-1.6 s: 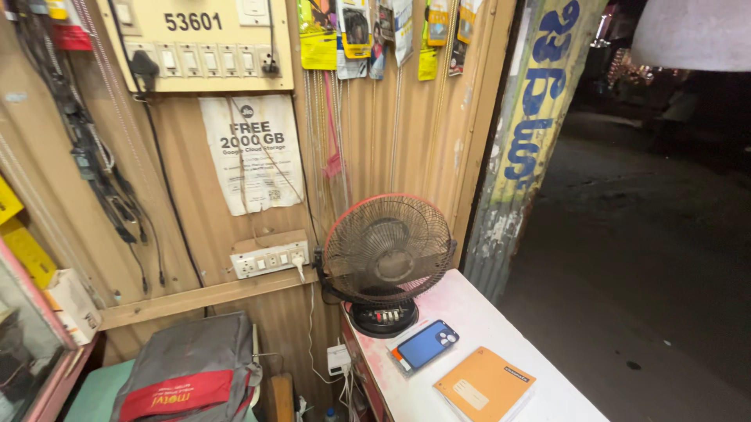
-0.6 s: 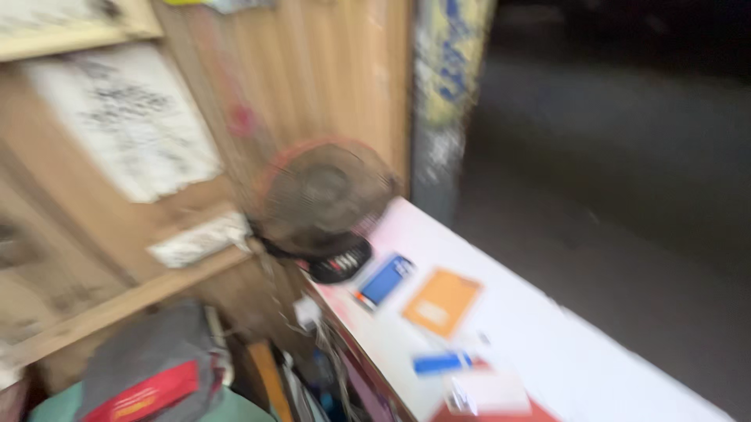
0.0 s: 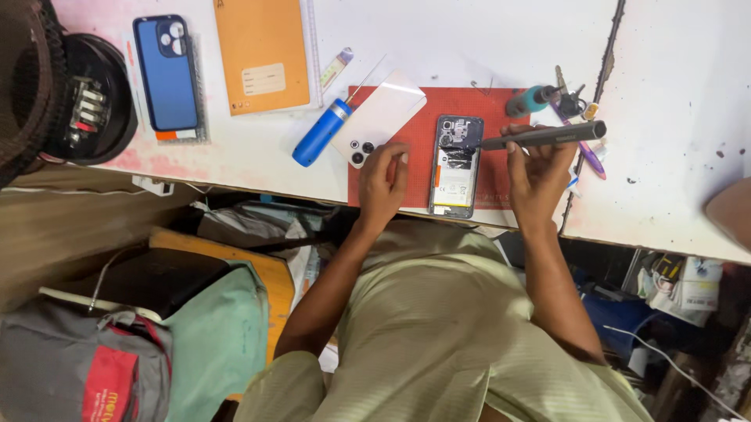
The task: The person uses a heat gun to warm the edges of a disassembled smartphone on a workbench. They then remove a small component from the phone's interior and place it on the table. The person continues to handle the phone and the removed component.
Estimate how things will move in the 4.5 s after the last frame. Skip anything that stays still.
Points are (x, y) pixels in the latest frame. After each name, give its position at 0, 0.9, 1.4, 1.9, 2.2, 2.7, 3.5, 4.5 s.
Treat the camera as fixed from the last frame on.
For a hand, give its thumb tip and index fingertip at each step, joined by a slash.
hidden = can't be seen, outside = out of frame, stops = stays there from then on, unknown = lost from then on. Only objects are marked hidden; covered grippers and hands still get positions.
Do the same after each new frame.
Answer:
dark gray pen-style electric screwdriver: (544, 136) (519, 144) (528, 135) (519, 138) (510, 149) (528, 134) (534, 134) (600, 192)
left hand: (406, 157)/(405, 148) (409, 161)/(410, 151) (410, 159)/(411, 151) (409, 159)/(411, 149) (410, 157)/(411, 149) (409, 157)/(410, 149) (470, 150)/(466, 139) (460, 146)/(468, 144)
right hand: (512, 146)/(542, 127) (494, 150)/(519, 134) (499, 142)/(521, 121) (491, 142)/(509, 128) (488, 153)/(498, 137) (502, 141)/(515, 127) (507, 139)/(520, 125) (567, 185)/(588, 184)

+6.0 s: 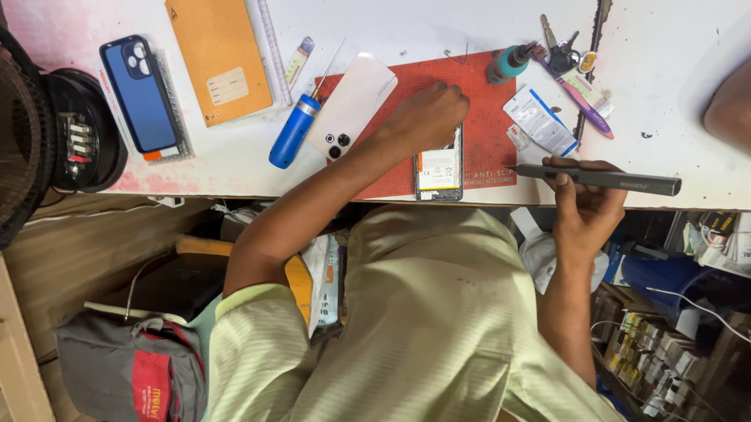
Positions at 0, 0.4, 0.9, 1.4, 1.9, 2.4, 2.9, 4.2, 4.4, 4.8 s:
dark gray pen-style electric screwdriver: (597, 178) (597, 184) (596, 195) (549, 237) (515, 258) (587, 286) outside (534, 106) (535, 106) (527, 107)
left hand: (440, 121)/(448, 116) (462, 74)/(459, 73) (461, 73)/(463, 60) (479, 209)/(465, 193) (472, 210)/(450, 198) (477, 199)/(469, 192) (486, 203)/(478, 197) (410, 152)/(404, 145) stops
right hand: (563, 172)/(585, 164) (566, 178)/(585, 170) (566, 189)/(586, 181) (503, 226)/(512, 223) (491, 247)/(501, 225) (583, 291)/(586, 286) outside (498, 112)/(514, 93) (499, 112)/(514, 94) (490, 113)/(505, 95)

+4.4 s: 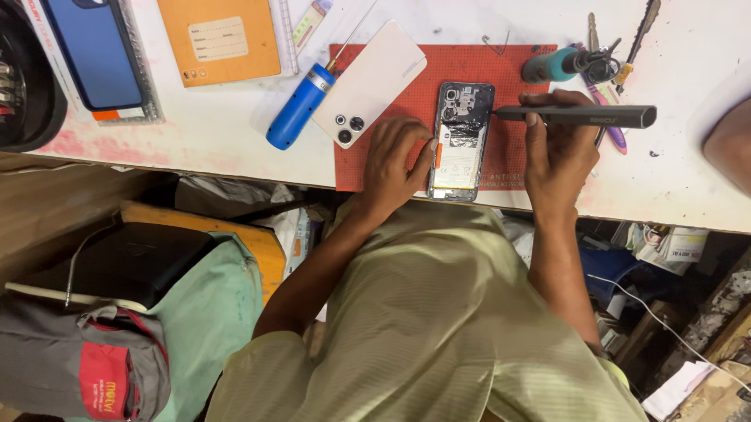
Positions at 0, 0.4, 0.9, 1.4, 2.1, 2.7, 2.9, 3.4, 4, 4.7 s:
dark gray pen-style electric screwdriver: (575, 115) (570, 116) (558, 107) (566, 110) (564, 107) (567, 110) (568, 109) (573, 110) (580, 89) (576, 85)
right hand: (534, 115)/(557, 99) (528, 116)/(549, 99) (520, 111)/(535, 89) (529, 110)/(542, 93) (525, 113)/(537, 98) (529, 113)/(539, 94) (529, 112)/(541, 99) (534, 112)/(546, 97) (539, 90)/(551, 75) (535, 87)/(548, 72)

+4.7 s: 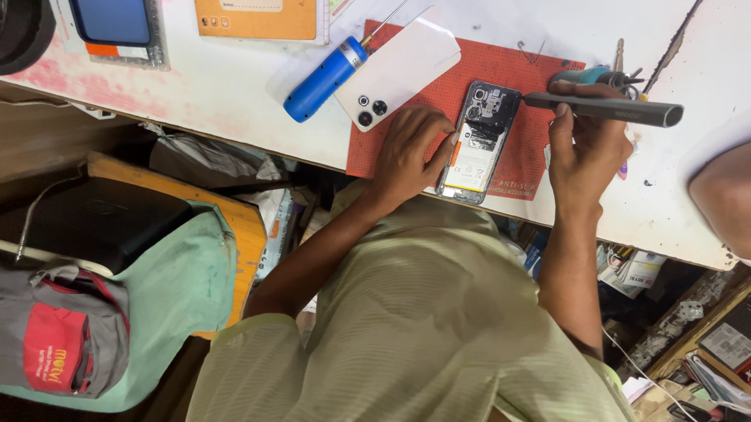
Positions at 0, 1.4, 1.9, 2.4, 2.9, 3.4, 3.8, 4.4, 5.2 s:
dark gray pen-style electric screwdriver: (602, 108) (595, 104) (598, 103) (591, 102) (580, 95) (574, 93) (580, 86) (577, 89) (592, 85)
right hand: (562, 103)/(578, 91) (555, 103)/(570, 88) (559, 103)/(574, 88) (551, 98)/(565, 87) (540, 96)/(556, 78) (533, 94)/(550, 79) (536, 87)/(554, 75) (536, 86)/(557, 72) (548, 84)/(568, 69)

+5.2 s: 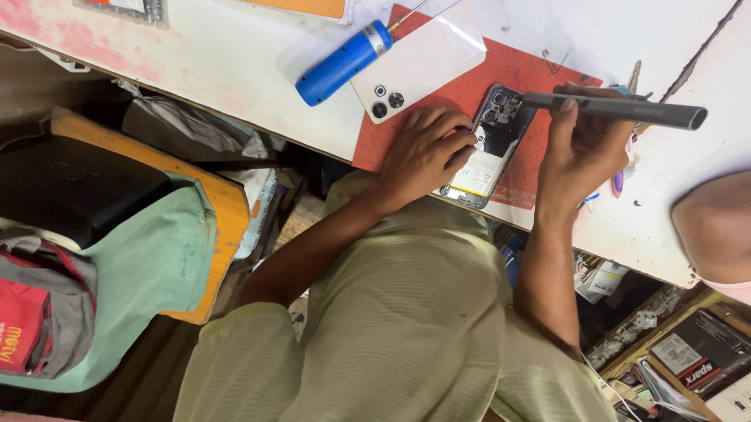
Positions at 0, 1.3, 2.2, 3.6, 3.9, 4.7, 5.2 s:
dark gray pen-style electric screwdriver: (614, 109) (600, 103) (605, 106) (569, 128) (564, 131) (551, 137) (553, 134)
left hand: (471, 151)/(469, 144) (470, 149)/(467, 141) (470, 147)/(466, 141) (469, 148)/(465, 140) (470, 146)/(465, 138) (465, 136)/(464, 123) (463, 135)/(462, 127)
right hand: (570, 101)/(593, 90) (554, 104)/(571, 90) (561, 103)/(579, 91) (529, 127)/(545, 109) (521, 129)/(539, 112) (512, 134)/(527, 116) (516, 135)/(527, 115)

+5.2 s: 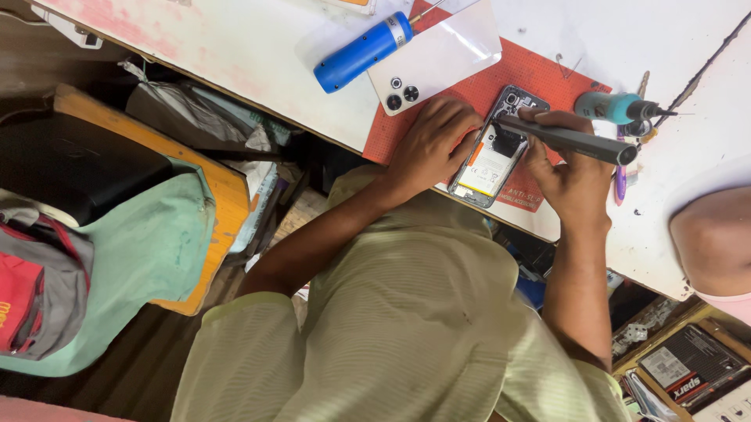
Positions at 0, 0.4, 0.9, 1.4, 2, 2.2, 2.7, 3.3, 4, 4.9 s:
dark gray pen-style electric screwdriver: (566, 137) (568, 136) (599, 147) (592, 145) (576, 147) (578, 146) (581, 146) (584, 145) (630, 177) (572, 218)
opened smartphone with exposed battery: (498, 148) (498, 148) (498, 148) (498, 148) (498, 148) (498, 148) (498, 148) (498, 148) (498, 148) (508, 127)
left hand: (475, 135)/(475, 126) (475, 136)/(475, 125) (475, 137)/(475, 126) (475, 137)/(476, 126) (475, 137)/(475, 126) (474, 137)/(474, 126) (475, 137)/(475, 126) (476, 136)/(476, 125) (504, 128)/(510, 119) (467, 184)/(484, 134)
right hand: (529, 136)/(541, 116) (530, 135)/(542, 115) (556, 142)/(574, 129) (551, 140)/(569, 123) (538, 140)/(555, 124) (539, 139)/(554, 123) (540, 140)/(556, 123) (544, 140)/(559, 122) (591, 163)/(613, 153) (543, 209)/(561, 198)

